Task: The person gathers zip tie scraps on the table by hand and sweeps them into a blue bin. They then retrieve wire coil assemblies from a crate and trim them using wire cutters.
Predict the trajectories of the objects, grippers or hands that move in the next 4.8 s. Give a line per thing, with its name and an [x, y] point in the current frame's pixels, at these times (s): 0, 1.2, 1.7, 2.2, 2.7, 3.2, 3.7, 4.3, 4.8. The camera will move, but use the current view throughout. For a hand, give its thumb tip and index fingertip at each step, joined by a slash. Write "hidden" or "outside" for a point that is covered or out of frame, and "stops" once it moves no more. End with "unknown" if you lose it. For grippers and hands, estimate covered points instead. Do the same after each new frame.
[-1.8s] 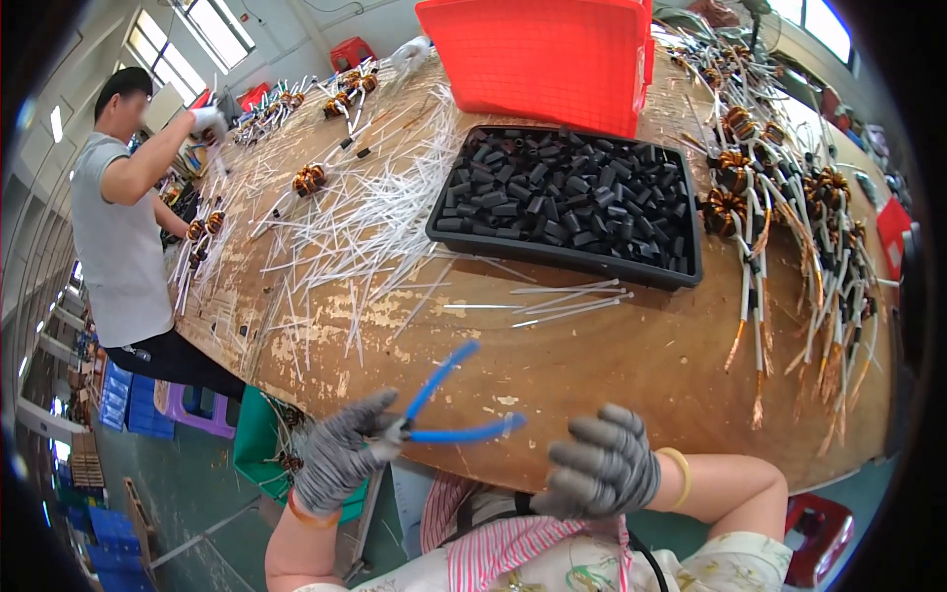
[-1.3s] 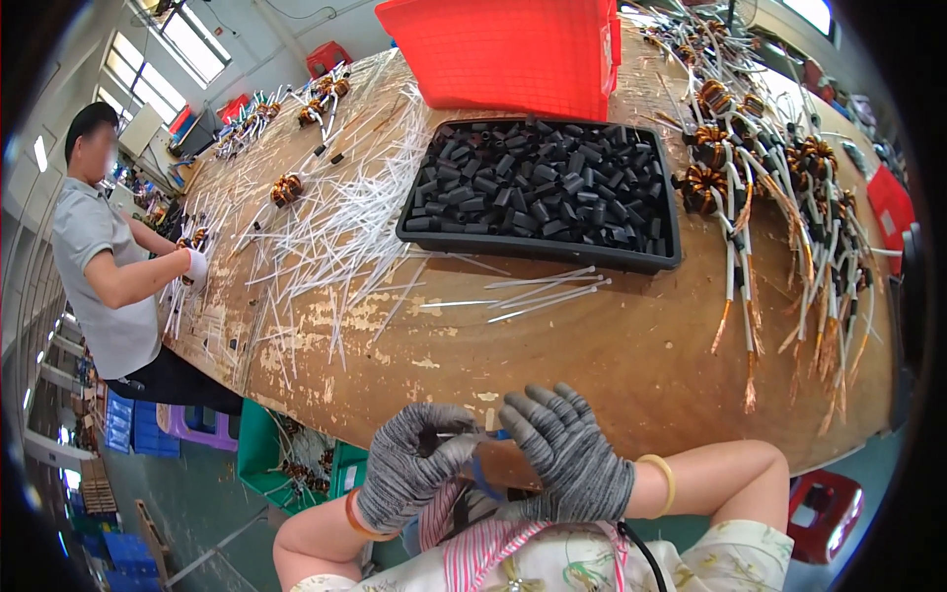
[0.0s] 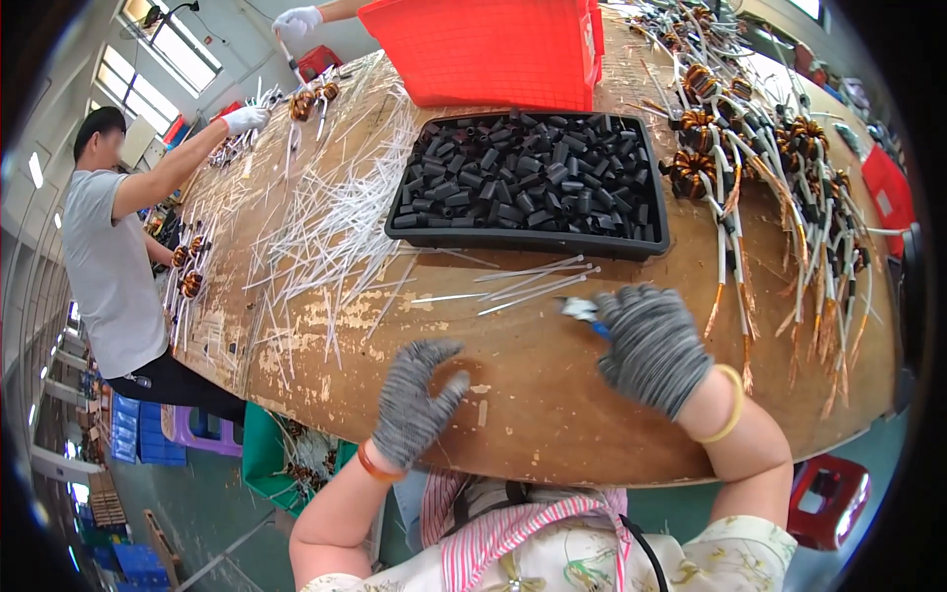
blue-handled wire cutters: [592, 315] [669, 285] stops
pile of white zip tie scraps: [340, 229] [340, 229] [340, 229] [340, 229] [340, 229] [340, 229] [340, 229] [356, 219] [366, 218]
left hand: [464, 384]/[450, 342] [425, 312]/[411, 268] [404, 306]/[390, 265] [338, 356]/[302, 321] [331, 379]/[299, 343] [319, 382]/[288, 350] [278, 329]/[249, 318] [298, 279]/[283, 267] [435, 184]/[448, 166]
right hand: [608, 359]/[599, 298] [554, 346]/[559, 278] [560, 350]/[558, 281] [563, 335]/[551, 280] [562, 385]/[548, 343] [576, 399]/[563, 361] [589, 399]/[577, 364] [588, 416]/[566, 379] [574, 417]/[552, 385]

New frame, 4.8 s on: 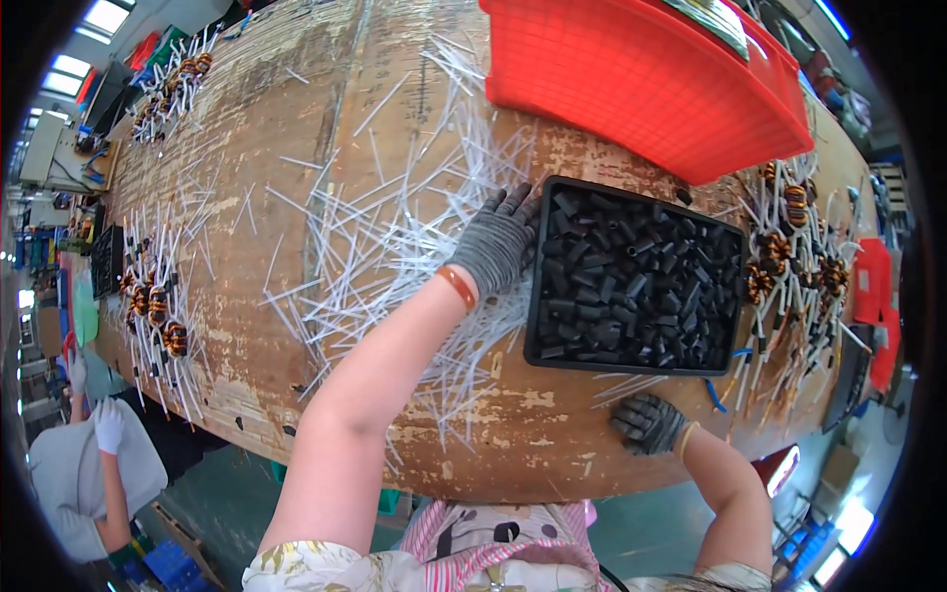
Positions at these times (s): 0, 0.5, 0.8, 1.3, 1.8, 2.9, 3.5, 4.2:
pile of white zip tie scraps: [429, 266] [389, 291] [382, 302] [380, 290] [406, 317] [405, 318] [407, 331] [397, 322]
left hand: [533, 246]/[542, 216] [468, 327]/[476, 295] [500, 382]/[504, 339] [524, 277]/[515, 221] [451, 167]/[439, 129] [406, 234]/[396, 200] [456, 108]/[441, 71] [417, 214]/[413, 179]

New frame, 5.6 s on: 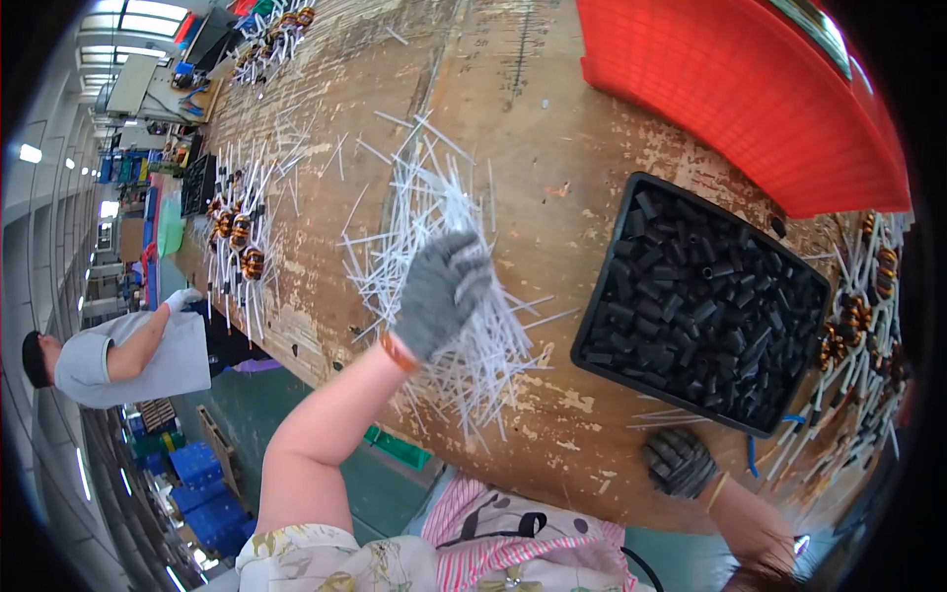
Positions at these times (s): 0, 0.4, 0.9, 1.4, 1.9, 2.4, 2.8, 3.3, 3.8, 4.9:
pile of white zip tie scraps: [447, 296] [453, 292] [466, 306] [461, 318] [472, 320] [445, 316] [465, 340] [453, 346] stops
left hand: [475, 292]/[480, 264] [359, 196]/[339, 179] [416, 218]/[418, 190] [366, 299]/[345, 268] [422, 347]/[415, 300] [377, 315]/[361, 279] [436, 323]/[430, 277] [372, 354]/[347, 326] [400, 388]/[376, 356] [423, 380]/[397, 343]
right hand: [657, 476]/[648, 453] [630, 484]/[634, 455] [417, 185]/[424, 134] [399, 280]/[402, 234] [379, 178]/[384, 138] [414, 268]/[414, 214] [439, 291]/[444, 244] [441, 252]/[454, 200] [429, 317]/[420, 275] [452, 323]/[458, 275]

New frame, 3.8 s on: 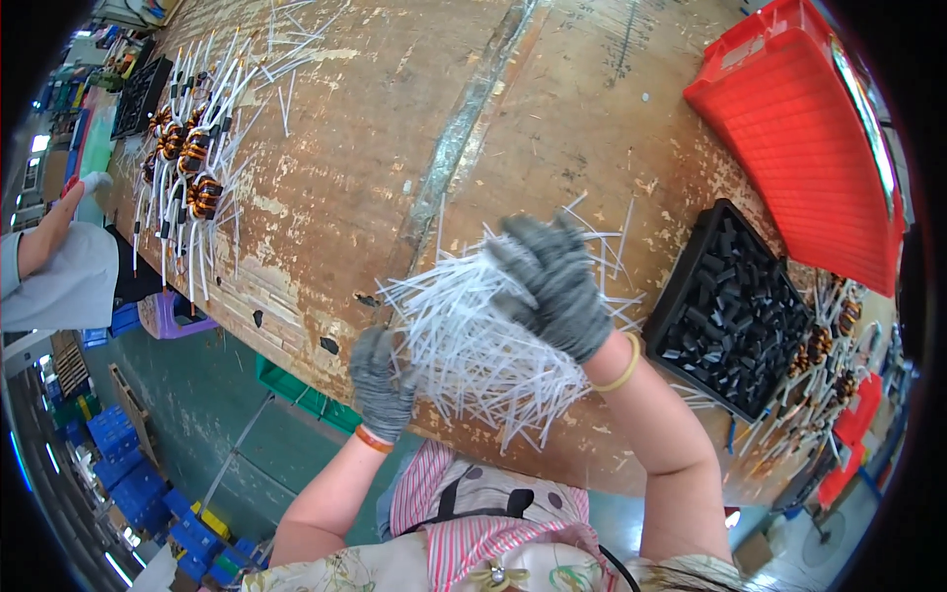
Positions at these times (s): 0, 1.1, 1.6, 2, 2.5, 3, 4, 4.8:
pile of white zip tie scraps: [488, 333] [495, 327] [518, 333] stops
left hand: [423, 373]/[390, 331] [458, 364]/[427, 318] [489, 316]/[474, 259] [399, 386]/[379, 360] [407, 407]/[399, 389] [446, 426]/[451, 416] [392, 344]/[368, 323] [364, 326]/[334, 311]
right hand: [502, 294]/[502, 241] [515, 301]/[530, 245] [566, 317]/[599, 277] [593, 405]/[613, 375] [524, 448]/[523, 431] [481, 443]/[485, 426] [575, 447]/[574, 421] [561, 447]/[560, 423]

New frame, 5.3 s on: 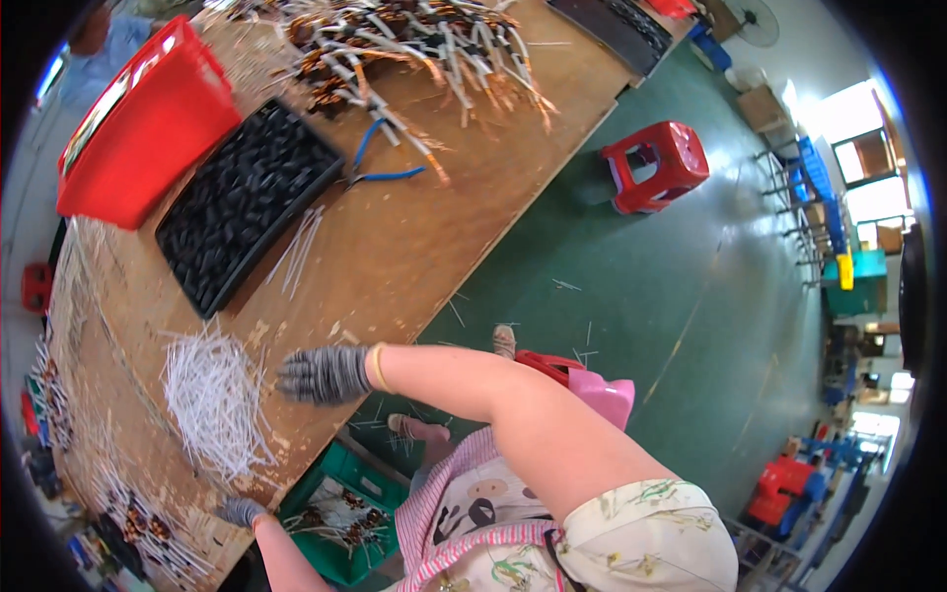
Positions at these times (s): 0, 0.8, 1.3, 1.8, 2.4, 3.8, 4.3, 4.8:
blue plastic bin: hidden [556, 171] [556, 171] [556, 177] [547, 241] [458, 439] [384, 501] [368, 474]
left hand: [216, 496]/[207, 499] [518, 253]/[516, 217] [481, 284]/[453, 280] [468, 294]/[434, 265] [490, 238]/[486, 203] [480, 466]/[491, 460] [456, 513]/[453, 512] [439, 478]/[435, 480]
right hand: [316, 404]/[287, 392] [588, 300]/[586, 301] [495, 244]/[506, 249] [499, 233]/[506, 238] [554, 316]/[562, 317] [574, 381]/[567, 361] [483, 421]/[471, 404] [374, 418]/[346, 411]

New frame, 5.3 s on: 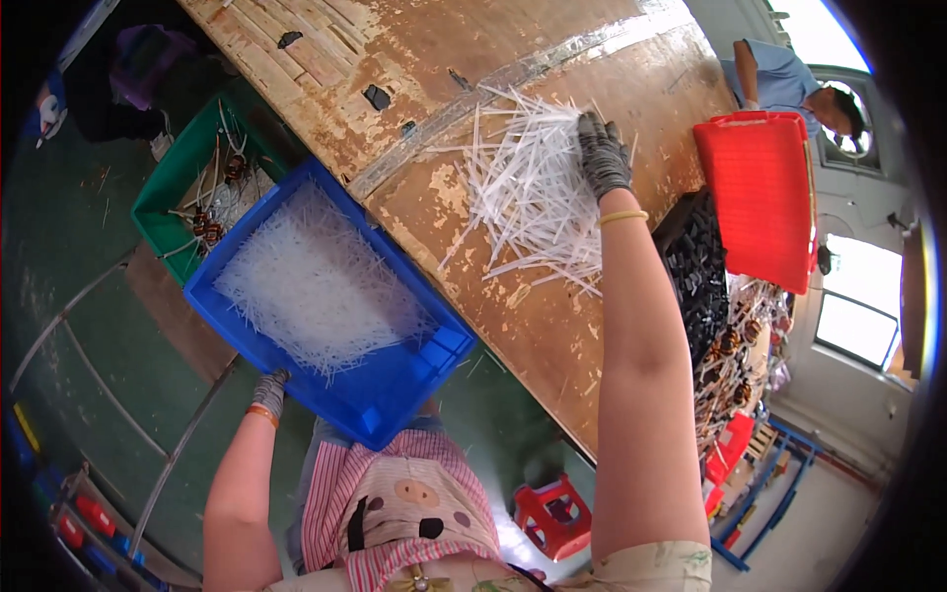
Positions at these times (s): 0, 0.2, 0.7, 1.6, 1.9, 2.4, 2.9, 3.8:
pile of white zip tie scraps: [542, 185] [482, 228] [343, 322] [341, 320] [322, 317] [335, 317] [340, 308] hidden
blue plastic bin: [329, 302] [319, 306] [326, 310] [327, 310] [312, 312] [319, 308] [324, 306] hidden
left hand: [289, 360]/[284, 352] [275, 361]/[270, 353] [286, 373]/[277, 361] [277, 372]/[268, 360] [269, 378]/[260, 365] [266, 371]/[260, 363] [278, 373]/[275, 363] unknown
right hand: [570, 133]/[587, 108] [505, 184]/[527, 153] [481, 309]/[518, 262] [591, 225]/[615, 202] [419, 379]/[432, 324] [564, 161]/[586, 148] [396, 217]/[428, 153] [358, 399]/[353, 344]

